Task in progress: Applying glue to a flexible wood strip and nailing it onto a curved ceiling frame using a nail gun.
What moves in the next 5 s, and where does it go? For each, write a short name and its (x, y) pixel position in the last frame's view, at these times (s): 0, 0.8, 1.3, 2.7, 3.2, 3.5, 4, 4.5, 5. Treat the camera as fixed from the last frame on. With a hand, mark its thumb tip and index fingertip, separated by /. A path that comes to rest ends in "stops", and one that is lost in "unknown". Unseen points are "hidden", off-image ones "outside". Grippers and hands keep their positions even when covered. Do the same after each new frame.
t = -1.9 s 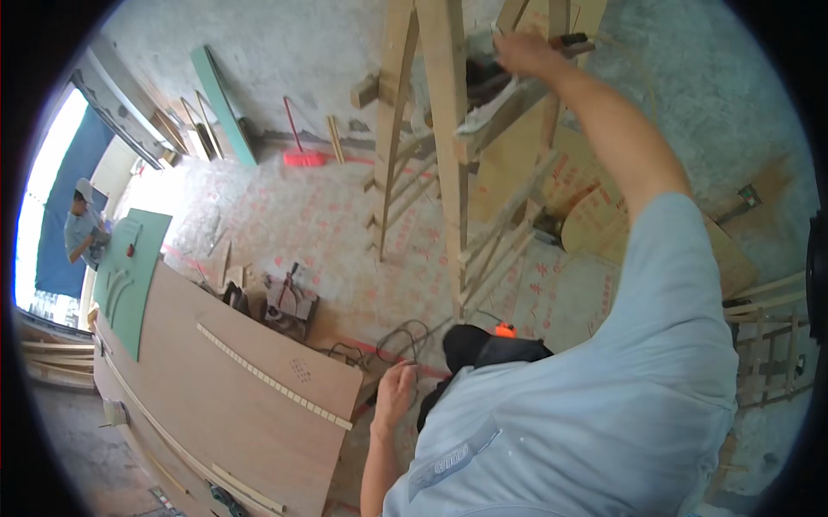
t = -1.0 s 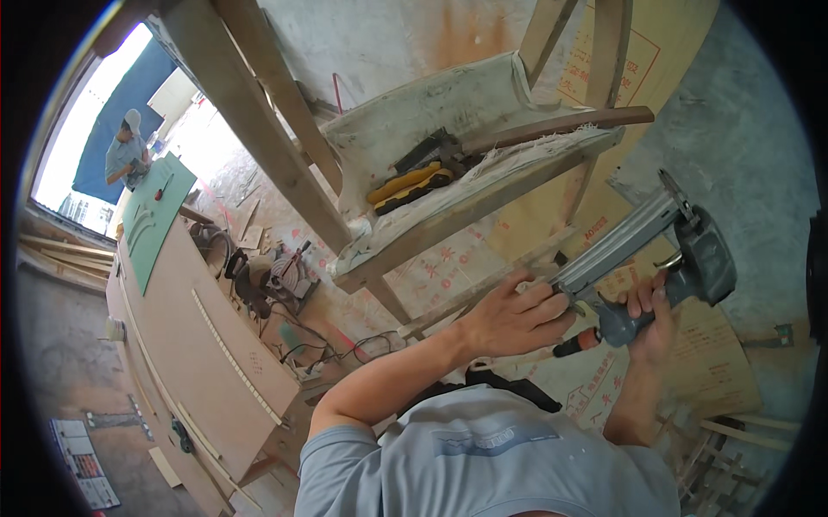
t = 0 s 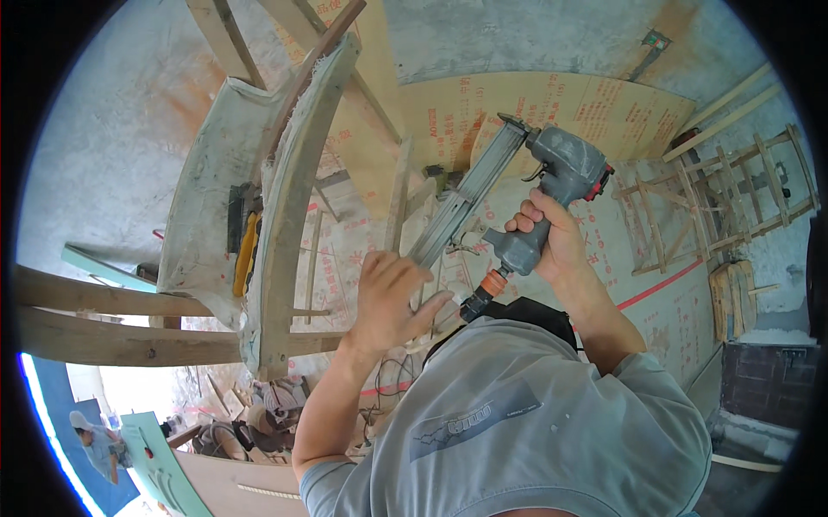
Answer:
grey pneumatic nail gun: (541, 187) (513, 160) (582, 214) (499, 181) (496, 185) (486, 185) (482, 182) (521, 181) (522, 187)
claw hammer with wooden handle: (310, 67) (310, 67) (310, 67) (341, 44) (351, 67) stops
yellow and black pliers: (246, 252) (246, 252) (246, 252) (246, 252) (246, 252) (277, 235) stops
left hand: (439, 294)/(427, 284) (427, 225)/(442, 235) (434, 442)/(431, 438) (282, 108)/(280, 101) (273, 151)/(264, 137) (282, 247)/(258, 242) (280, 260)/(261, 232) (288, 254)/(282, 242) (291, 209)/(288, 215)
right hand: (535, 191)/(539, 198) (525, 203)/(528, 189) (592, 236)/(592, 227) (510, 193)/(512, 190) (509, 196)/(511, 193) (503, 193)/(504, 190) (496, 189)/(493, 185) (496, 189)/(494, 186) (495, 193)/(496, 194)

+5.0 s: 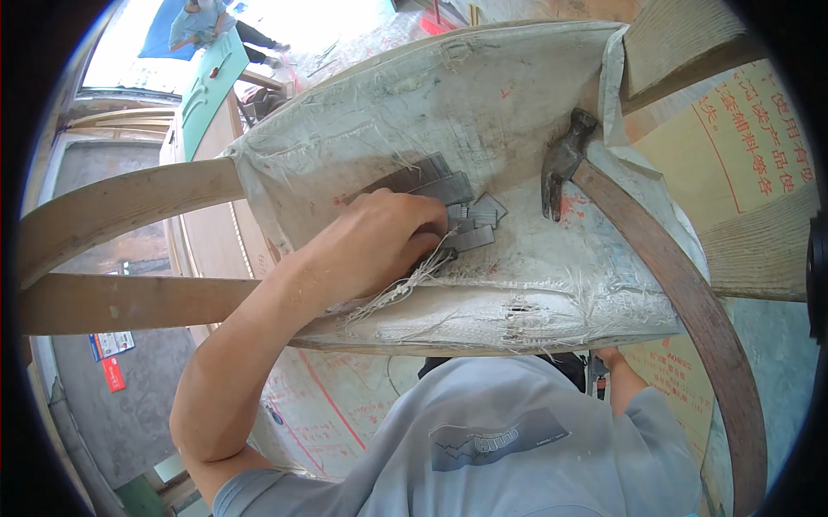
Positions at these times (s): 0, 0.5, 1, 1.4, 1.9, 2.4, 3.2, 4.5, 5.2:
grey pneumatic nail gun: (596, 370) (596, 375) (595, 375) (594, 364) (597, 333) (600, 331) (543, 446) (518, 401) (544, 421)
strip of silver brad nails: (468, 240) (465, 248) (450, 180) (442, 186) (442, 176) (441, 187) (506, 431) hidden hidden
left hand: (434, 242)/(431, 233) (441, 263)/(423, 240) (426, 208)/(426, 195) (400, 199)/(396, 191) (411, 166)/(406, 159) (409, 146)/(417, 87) (509, 437)/(531, 409) (497, 370)/(486, 364) (436, 377)/(451, 349)
right hand: (590, 341)/(590, 341) (588, 345)/(590, 337) (589, 348)/(588, 342) (587, 344)/(592, 342) (589, 344)/(592, 343) (588, 353)/(594, 349) (505, 461)/(506, 457) (505, 415)/(502, 403) (522, 434)/(518, 441)

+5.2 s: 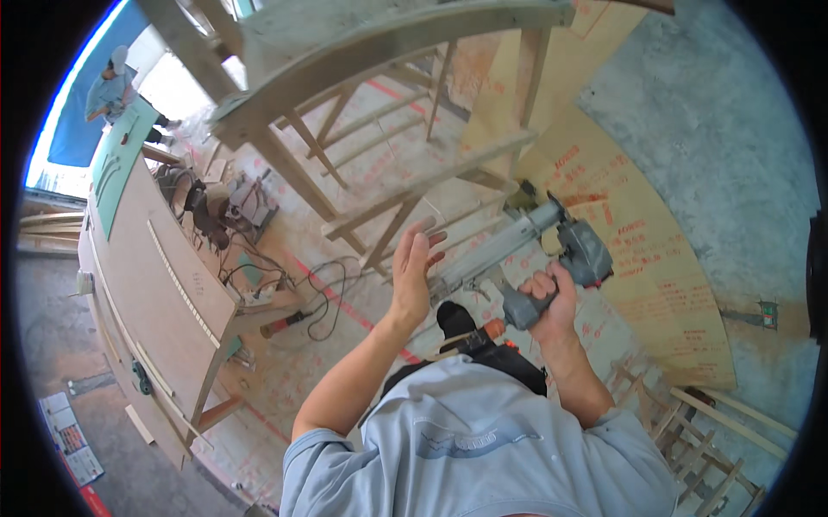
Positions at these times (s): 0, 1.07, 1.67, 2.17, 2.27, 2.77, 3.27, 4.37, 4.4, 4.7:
grey pneumatic nail gun: (554, 258) hidden (375, 7) (375, 7) (375, 7) (375, 7) (375, 7) hidden hidden hidden
left hand: (425, 233)/(425, 216) (276, 415)/(283, 375) (284, 503)/(277, 465) outside/(285, 515) outside/(284, 514) (247, 494)/(252, 479) (235, 460)/(237, 457) (203, 398)/(223, 393) (204, 398)/(224, 393) (205, 393)/(217, 388)

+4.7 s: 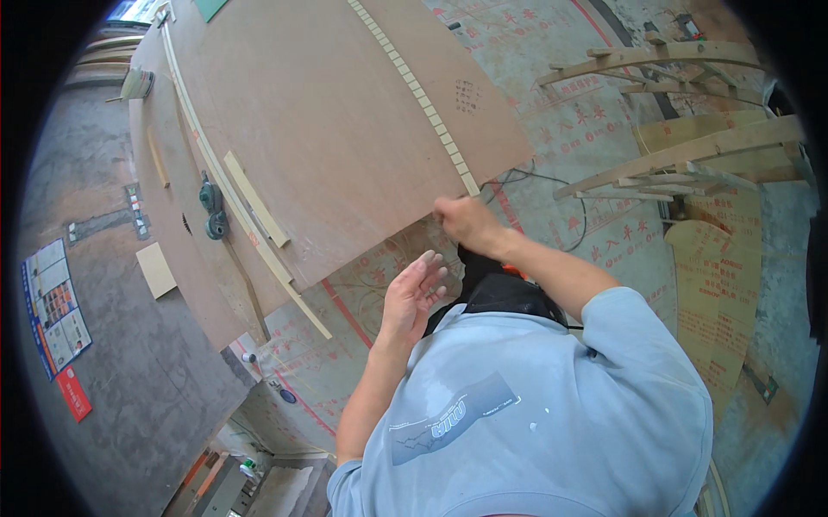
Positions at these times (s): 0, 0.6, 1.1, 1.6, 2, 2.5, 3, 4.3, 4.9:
flexible kerf-cut wood strip: (417, 90) (397, 93) (395, 190) (344, 302) (288, 406) (252, 432) (167, 388) (120, 201) (133, 137)
left hand: (416, 262)/(432, 258) (434, 179)/(439, 179) (398, 293)/(405, 290) (363, 398)/(371, 390) (324, 454)/(330, 446) (279, 468)/(279, 460) (195, 430)/(196, 426) (100, 190)/(101, 185) (133, 100)/(134, 96)
right hand: (442, 216)/(444, 212) (442, 213)/(455, 194) (396, 109)/(387, 125) (346, 112)/(338, 114) (207, 301)/(202, 290) (170, 333)/(172, 324) (140, 291)/(141, 287) (191, 208)/(191, 209) (173, 175)/(175, 176)

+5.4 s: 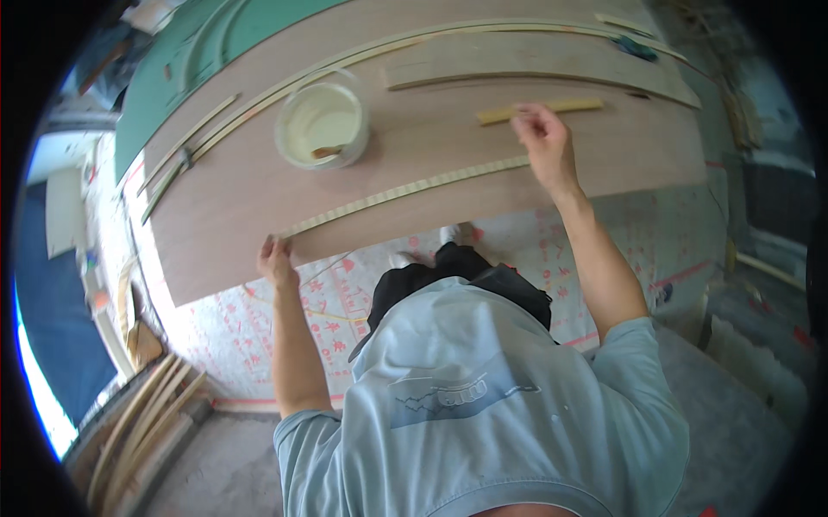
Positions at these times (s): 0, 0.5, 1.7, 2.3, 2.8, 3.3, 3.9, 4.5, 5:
flexible kerf-cut wood strip: (408, 189) (389, 193) (422, 205) (442, 204) (456, 197) (469, 194) stops
glue brush with yellow handle: (329, 151) (340, 129) (361, 131) (375, 124) (519, 208) (533, 201) (553, 199) (581, 191) (588, 189)
left hand: (279, 238)/(272, 233) (360, 223)/(354, 202) (388, 228)/(391, 210) (333, 256)/(328, 263) (404, 249)/(414, 212) (415, 260)/(432, 220) (411, 259)/(433, 225) (409, 258)/(428, 227) (407, 258)/(426, 227)
right hand: (512, 129)/(511, 113) (333, 137)/(339, 132) (403, 144)/(396, 138) (412, 136)/(401, 143) (532, 225)/(527, 214) (538, 213)/(534, 208) (553, 204)/(550, 201) (577, 195)/(574, 192) (589, 195)/(585, 192)

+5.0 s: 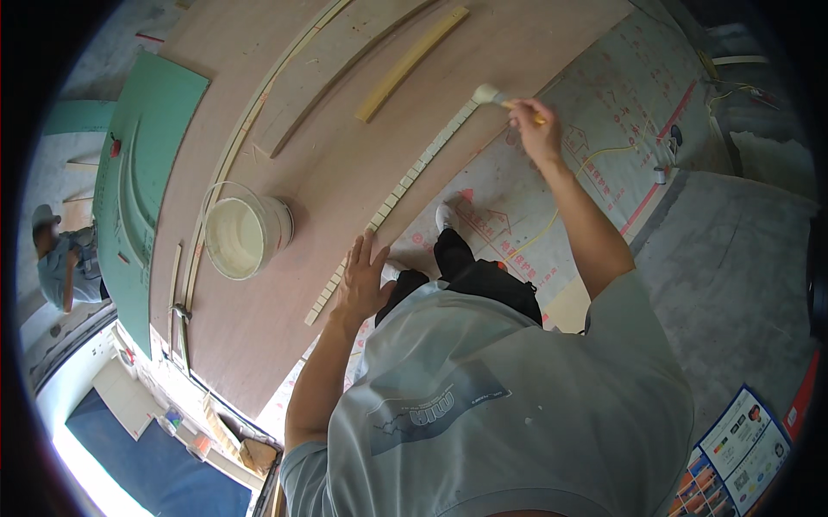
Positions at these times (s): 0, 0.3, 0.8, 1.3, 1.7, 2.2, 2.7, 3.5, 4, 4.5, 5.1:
flexible kerf-cut wood strip: (393, 198) (394, 196) (395, 196) (396, 193) (398, 191) (393, 197) (386, 206) (365, 233) (357, 248) (335, 275) (343, 264)
glue brush with yellow handle: (507, 103) (508, 108) (484, 137) (499, 116) (492, 130) (491, 129) (509, 109) (415, 226) (230, 246) (235, 217) (264, 216)
right hand: (514, 108)/(508, 107) (519, 115)/(515, 114) (494, 139)/(492, 139) (514, 115)/(508, 114) (506, 134)/(499, 131) (499, 140)/(496, 137) (516, 116)/(511, 114) (427, 225)/(426, 221) (228, 254)/(235, 240) (224, 216)/(239, 210) (284, 199)/(280, 202)

